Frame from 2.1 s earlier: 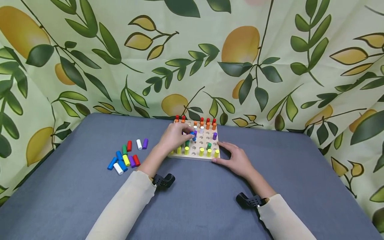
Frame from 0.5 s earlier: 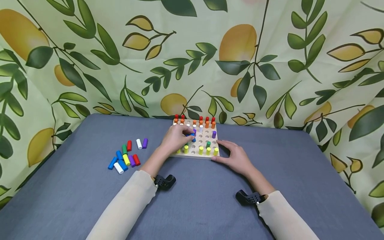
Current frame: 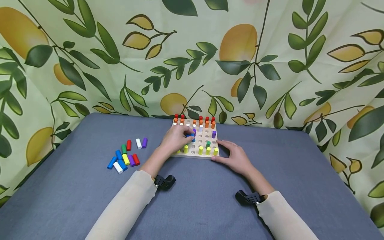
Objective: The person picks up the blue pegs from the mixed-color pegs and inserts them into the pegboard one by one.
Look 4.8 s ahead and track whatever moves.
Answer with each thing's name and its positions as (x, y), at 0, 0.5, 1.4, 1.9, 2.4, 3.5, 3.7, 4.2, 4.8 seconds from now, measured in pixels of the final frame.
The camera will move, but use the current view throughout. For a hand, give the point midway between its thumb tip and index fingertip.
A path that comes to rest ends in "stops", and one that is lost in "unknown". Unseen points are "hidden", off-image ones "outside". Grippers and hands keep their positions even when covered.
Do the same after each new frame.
left hand: (196, 137) (196, 135) (197, 136) (197, 136) (186, 137) (121, 154) (121, 155) (120, 154) (116, 150)

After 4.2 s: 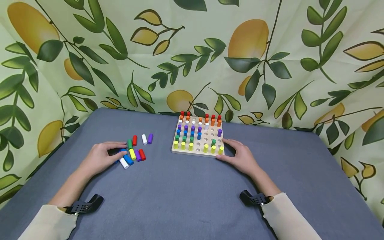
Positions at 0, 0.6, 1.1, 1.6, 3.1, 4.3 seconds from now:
blue peg: (124, 150) hidden hidden (120, 149) (164, 129) (206, 128)
left hand: (126, 150) (122, 145) (120, 142) (120, 142) (166, 127) (208, 122)

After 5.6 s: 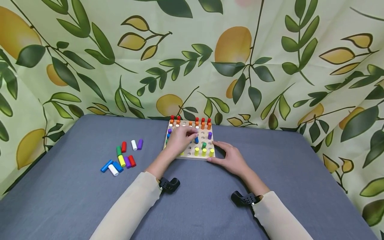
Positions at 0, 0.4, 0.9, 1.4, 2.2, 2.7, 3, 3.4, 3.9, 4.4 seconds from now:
blue peg: (107, 166) (107, 166) (107, 166) (107, 166) (107, 166) (107, 165) (107, 165) (107, 164) (110, 161) (111, 158)
left hand: (200, 133) (200, 135) (201, 138) (199, 136) (176, 133) (136, 144) (118, 152) (105, 164) (109, 162) (113, 158)

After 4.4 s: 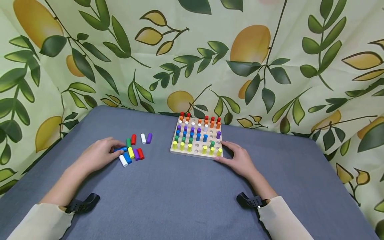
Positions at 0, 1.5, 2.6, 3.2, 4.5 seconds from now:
blue peg: (122, 150) (154, 136) (208, 132) (213, 134) (212, 140)
left hand: (123, 150) (157, 136) (212, 128) (218, 130) (217, 136)

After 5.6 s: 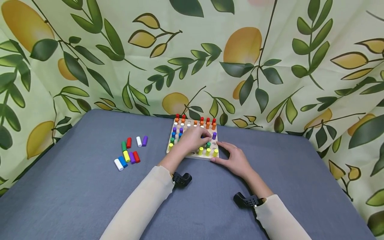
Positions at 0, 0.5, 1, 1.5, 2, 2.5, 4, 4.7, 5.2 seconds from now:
blue peg: (123, 161) (123, 161) (123, 161) (123, 161) (123, 161) (124, 161) (144, 145) (188, 132) (210, 133)
left hand: (214, 139) (211, 136) (186, 144) (147, 152) (132, 161) (130, 162) (146, 147) (192, 132) (215, 133)

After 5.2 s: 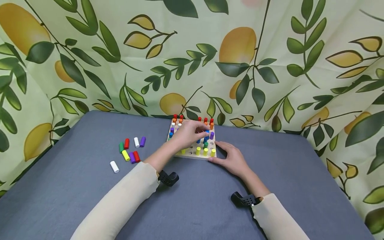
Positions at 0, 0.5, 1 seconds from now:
blue peg: (207, 133) (214, 140) (213, 141)

